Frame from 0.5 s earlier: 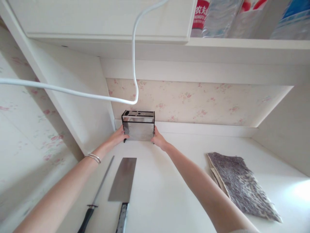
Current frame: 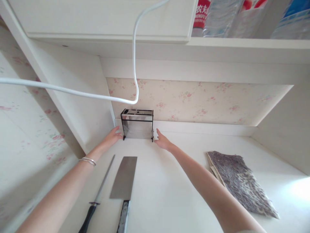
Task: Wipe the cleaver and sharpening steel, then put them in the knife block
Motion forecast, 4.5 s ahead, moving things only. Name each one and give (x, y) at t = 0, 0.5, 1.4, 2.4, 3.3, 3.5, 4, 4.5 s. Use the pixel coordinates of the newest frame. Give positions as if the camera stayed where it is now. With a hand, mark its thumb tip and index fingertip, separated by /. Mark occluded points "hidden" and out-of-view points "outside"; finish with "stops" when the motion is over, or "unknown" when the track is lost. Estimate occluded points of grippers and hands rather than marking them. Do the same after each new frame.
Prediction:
sharpening steel with black handle: (94, 205) (94, 205) (94, 205) (94, 205) (95, 203) (97, 202) (100, 201) (102, 202)
gray-purple patterned cloth: (238, 183) (211, 186) (155, 193) (152, 179) (142, 194) (142, 193) (149, 195) (152, 194)
left hand: (123, 137)/(120, 127) (100, 164)/(99, 161) (99, 168)/(99, 165) (99, 167)/(99, 164) (99, 208)/(95, 210) (101, 205)/(98, 206) (104, 205)/(102, 202) (107, 163)/(98, 171)

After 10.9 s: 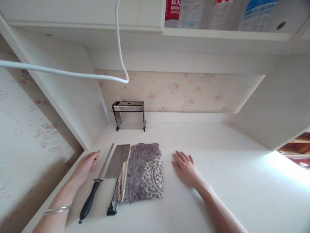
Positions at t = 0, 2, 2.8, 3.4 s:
metal knife block with black frame: (129, 115) (160, 114) (167, 114) (167, 115)
left hand: (101, 153)/(95, 160) (149, 108)/(148, 107) (153, 108)/(153, 108) (119, 170)/(119, 170)
right hand: (174, 162)/(173, 155) (173, 105)/(172, 105) unknown

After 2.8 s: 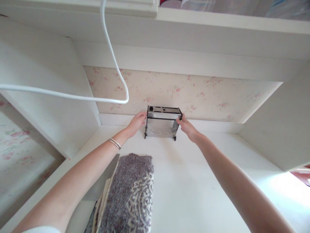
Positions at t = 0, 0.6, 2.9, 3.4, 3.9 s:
cleaver with dark handle: hidden hidden (157, 163) (160, 163) (161, 170)
gray-purple patterned cloth: (128, 194) (126, 195) hidden (163, 189) (182, 176)
left hand: (147, 115)/(148, 115) (92, 200)/(95, 196) (143, 199)/(148, 191) (145, 207)/(152, 198) (146, 201)/(151, 194)

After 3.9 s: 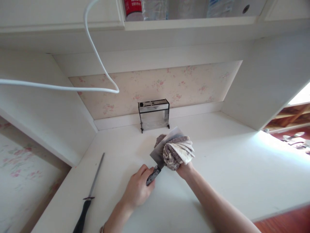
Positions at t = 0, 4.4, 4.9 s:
cleaver with dark handle: (161, 153) (154, 143) (153, 142)
gray-purple patterned cloth: (177, 151) hidden (167, 157)
left hand: (152, 178)/(155, 171) (141, 163)/(147, 171) (140, 163)/(147, 170)

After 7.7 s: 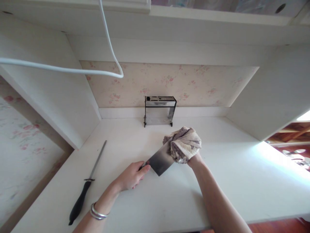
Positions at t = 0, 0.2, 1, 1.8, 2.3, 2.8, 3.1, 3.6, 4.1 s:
cleaver with dark handle: (161, 159) (163, 158) (165, 153) (173, 165) stops
sharpening steel with black handle: (89, 181) (89, 181) (89, 181) (89, 181) (89, 181) (89, 181) (89, 181) (92, 164) (132, 150)
gray-purple patterned cloth: hidden hidden (197, 140) (190, 145) (163, 150) (142, 144) (141, 143) (147, 142) (139, 138)
left hand: (150, 166)/(144, 173) (151, 164)/(147, 172) (159, 157)/(160, 166) (173, 166)/(171, 173) (156, 152)/(158, 149) (142, 144)/(143, 141) (140, 143)/(145, 140) (147, 148)/(147, 141) (134, 145)/(136, 144)

